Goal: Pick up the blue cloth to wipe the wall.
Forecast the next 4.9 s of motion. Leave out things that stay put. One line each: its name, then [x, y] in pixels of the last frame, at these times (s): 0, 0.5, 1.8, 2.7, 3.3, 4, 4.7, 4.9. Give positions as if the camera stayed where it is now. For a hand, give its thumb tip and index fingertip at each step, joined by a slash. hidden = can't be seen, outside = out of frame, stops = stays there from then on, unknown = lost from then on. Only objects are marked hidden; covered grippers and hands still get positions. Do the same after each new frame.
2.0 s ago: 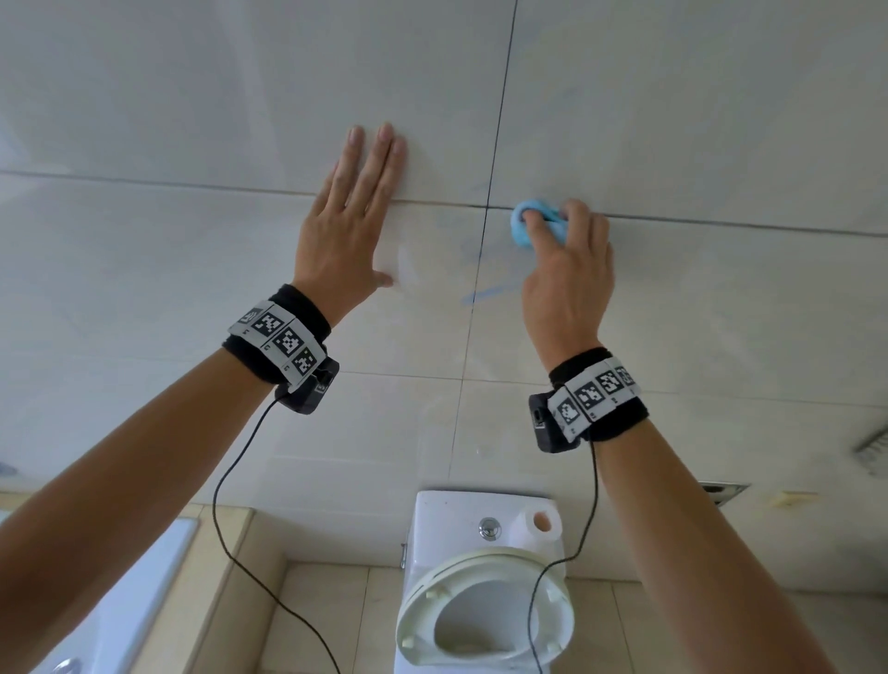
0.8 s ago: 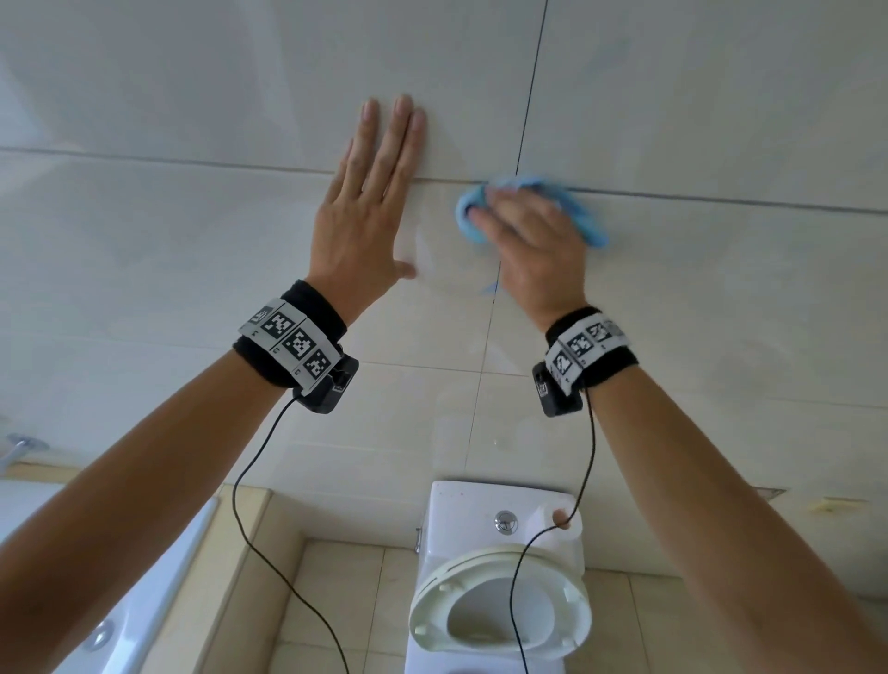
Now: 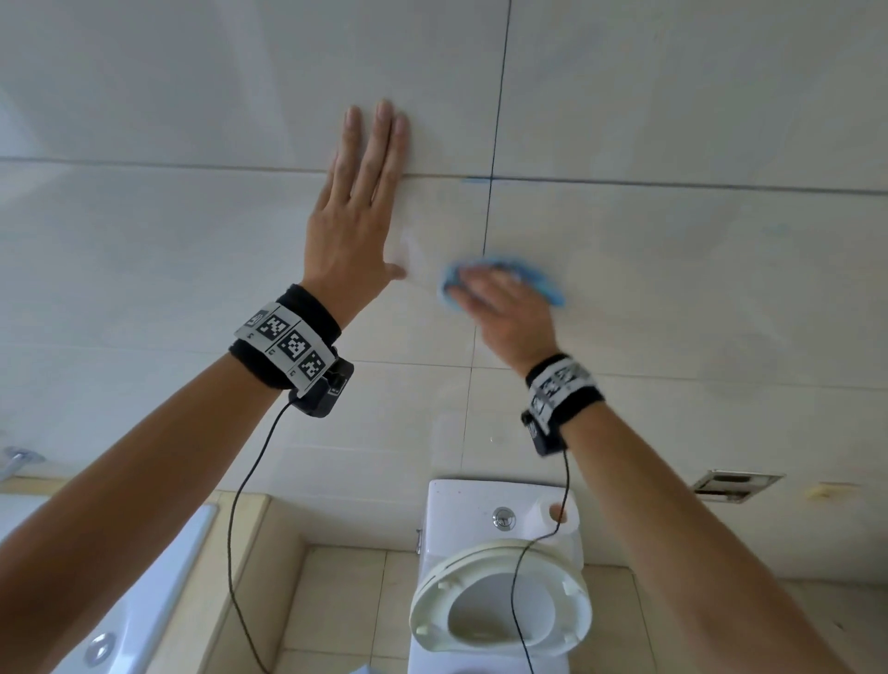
blue cloth: [499, 278] [698, 177] [427, 193] [794, 208] [646, 321] [597, 289] outside outside
left hand: [413, 285]/[385, 124] [464, 281]/[414, 130] [421, 288]/[345, 165] [570, 288]/[555, 144] [605, 344]/[602, 336] [488, 256]/[537, 223] [382, 90]/outside [376, 87]/outside
right hand: [482, 287]/[454, 278] [693, 200]/[726, 156] [457, 223]/[436, 194] [793, 247]/[786, 199] [689, 290]/[693, 263] [621, 247]/[627, 226] outside outside

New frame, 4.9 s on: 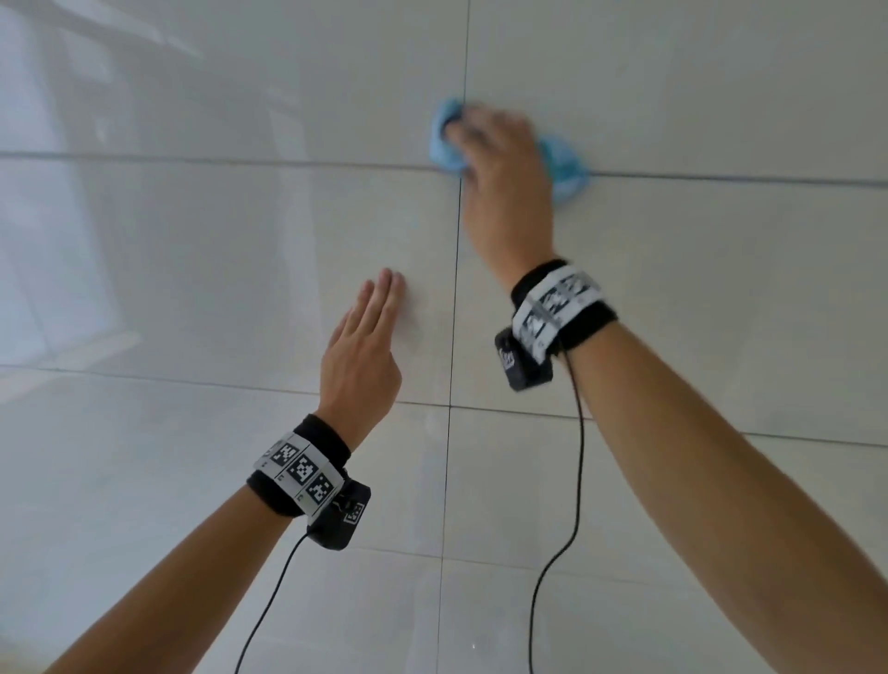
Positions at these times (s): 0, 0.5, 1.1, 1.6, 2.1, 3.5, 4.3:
blue cloth: [493, 146] [665, 178] [864, 175] [483, 252] [440, 398] [459, 437] outside
left hand: [368, 356]/[391, 277] [427, 338]/[447, 256] [509, 347]/[533, 264] [334, 382]/[346, 298] [304, 473]/[315, 390] [354, 566]/[372, 486] outside
right hand: [472, 171]/[452, 135] [658, 199]/[625, 174] [854, 217]/[871, 160] [483, 267]/[459, 245] [424, 411]/[394, 398] [465, 443]/[448, 433] [721, 664]/[706, 625]

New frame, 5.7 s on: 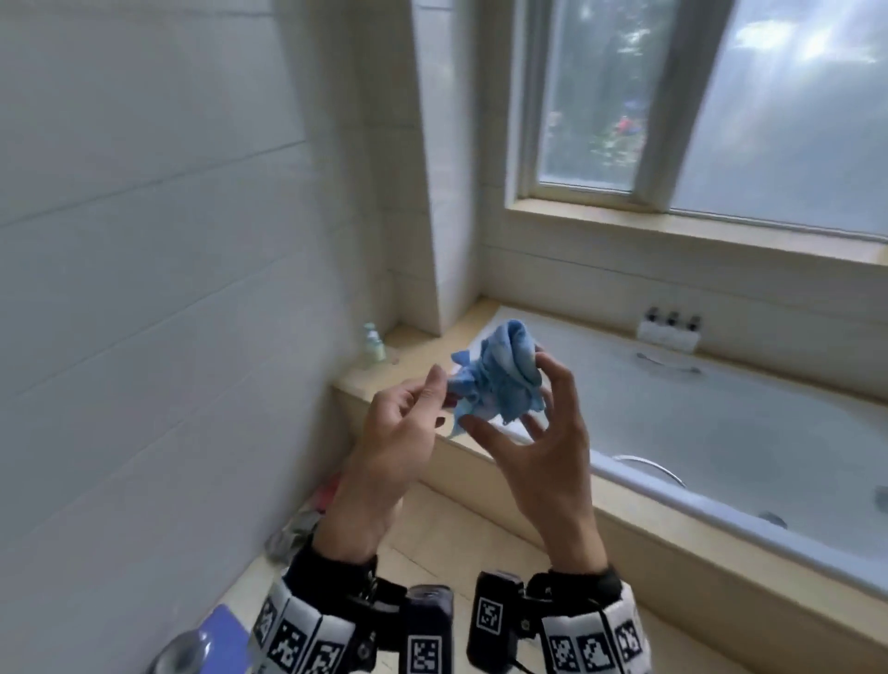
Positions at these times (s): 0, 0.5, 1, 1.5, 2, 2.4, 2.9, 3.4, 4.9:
blue cloth: [499, 375] [293, 321] [19, 315] outside outside outside outside hidden hidden
left hand: [443, 362]/[475, 390] [212, 306]/[256, 320] outside outside outside outside unknown
right hand: [465, 424]/[521, 358] [287, 336]/[303, 295] [26, 324]/[37, 294] outside outside outside unknown

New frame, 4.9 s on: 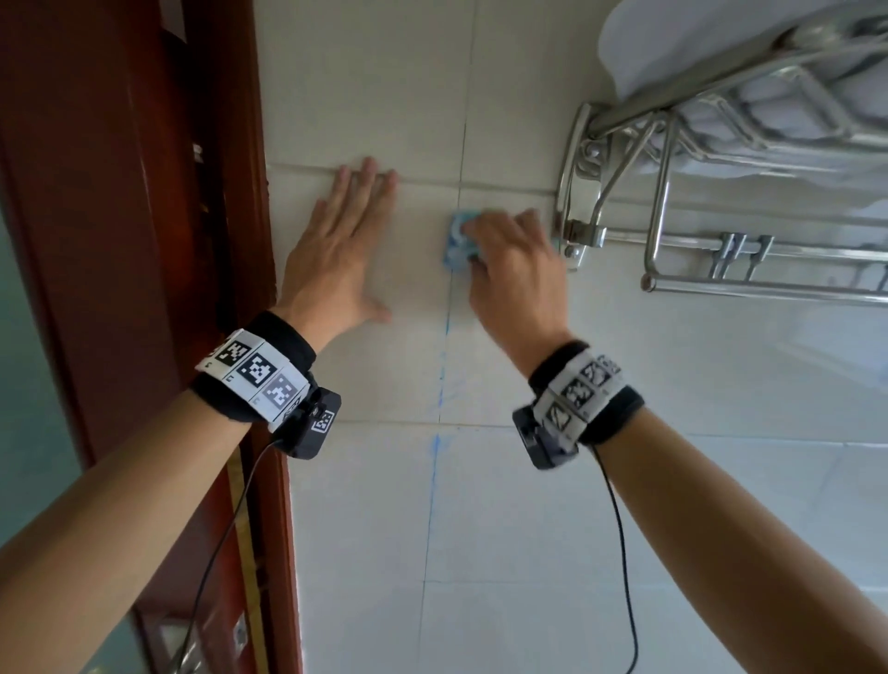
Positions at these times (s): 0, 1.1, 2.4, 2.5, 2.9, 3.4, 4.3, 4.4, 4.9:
blue cloth: [463, 240] [447, 301] [455, 246] [450, 256] [437, 312] [416, 385] [457, 345] [448, 373] [475, 375]
left hand: [390, 323]/[380, 172] [393, 325]/[380, 174] [392, 331]/[377, 180] [393, 328]/[376, 178] [387, 348]/[368, 218] [351, 399]/[356, 274] [347, 396]/[361, 276] [342, 395]/[363, 281] [351, 460]/[351, 352]
right hand: [491, 257]/[472, 244] [485, 308]/[455, 297] [488, 250]/[463, 238] [481, 270]/[458, 254] [466, 330]/[442, 315] [447, 401]/[419, 390] [481, 354]/[460, 341] [471, 388]/[452, 365] [484, 391]/[482, 364]

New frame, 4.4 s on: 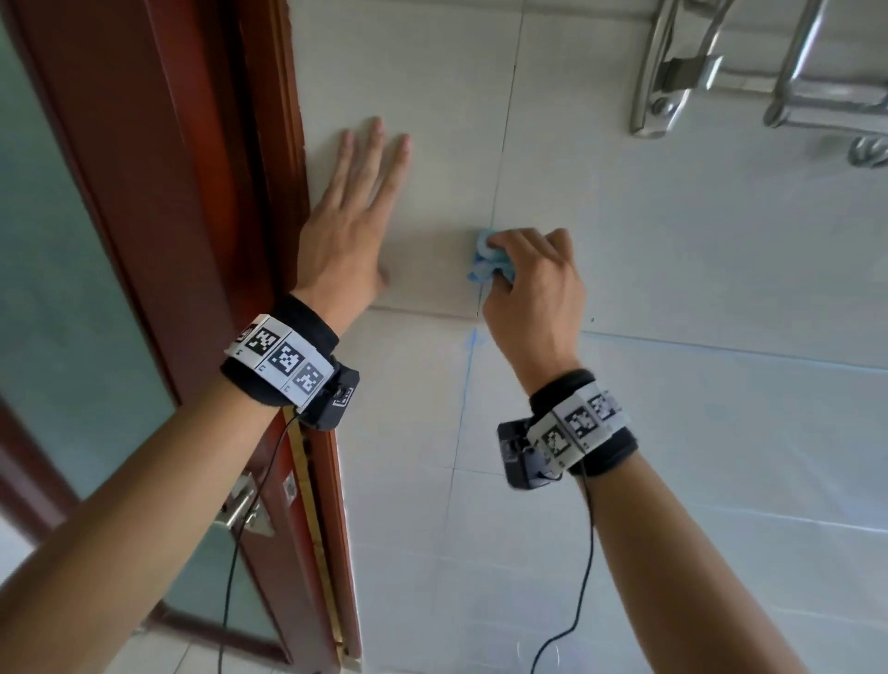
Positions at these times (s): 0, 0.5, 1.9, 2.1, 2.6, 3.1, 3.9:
blue cloth: [490, 260] [519, 264] [524, 346] [549, 349] [550, 267] [524, 262] [463, 272]
left hand: [375, 279]/[397, 143] [384, 347]/[384, 229] [389, 358]/[365, 255] [404, 359]/[366, 252] [440, 344]/[375, 237] [417, 345]/[375, 235] [405, 339]/[376, 236]
right hand: [514, 278]/[494, 250] [528, 284]/[529, 252] [517, 355]/[538, 341] [544, 356]/[564, 345] [545, 275]/[559, 261] [526, 281]/[534, 257] [483, 293]/[468, 267]

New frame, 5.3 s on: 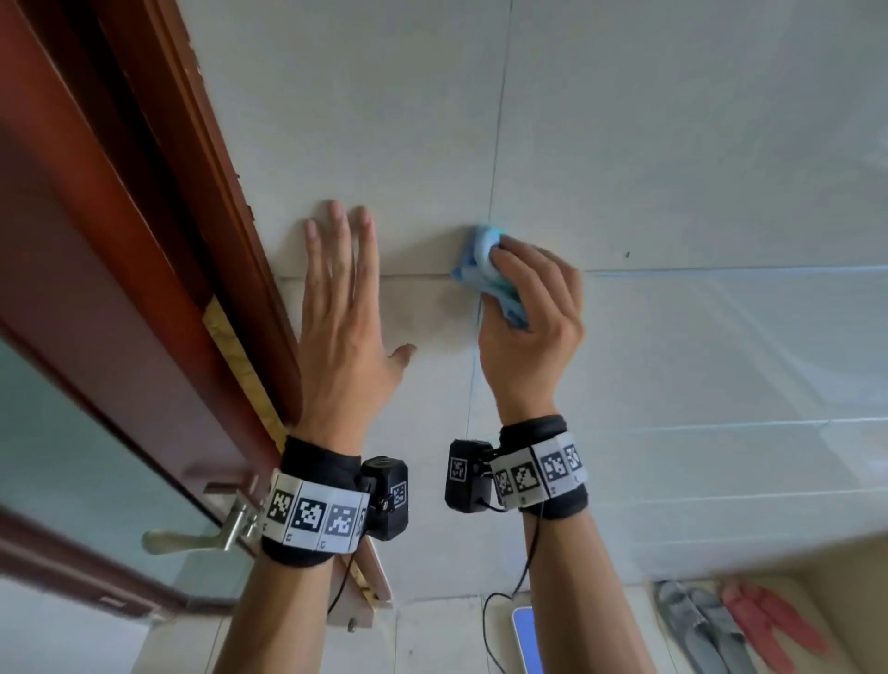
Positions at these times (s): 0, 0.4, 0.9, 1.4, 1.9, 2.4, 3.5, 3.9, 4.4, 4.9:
blue cloth: [484, 270] [459, 322] [428, 380] [445, 308] [488, 301] [440, 327] [469, 383] [470, 349] [477, 330] [466, 412]
left hand: [415, 345]/[347, 220] [396, 380]/[341, 268] [399, 361]/[334, 270] [446, 357]/[349, 270] [429, 369]/[352, 270] [436, 363]/[336, 277] [425, 390]/[359, 302] [412, 397]/[361, 303] [410, 400]/[371, 319] [409, 427]/[371, 347]
right hand: [505, 279]/[502, 261] [464, 334]/[472, 314] [440, 385]/[432, 372] [460, 317]/[458, 298] [506, 315]/[503, 286] [456, 336]/[449, 317] [485, 390]/[479, 377] [478, 359]/[483, 347] [487, 348]/[494, 327] [472, 423]/[474, 408]

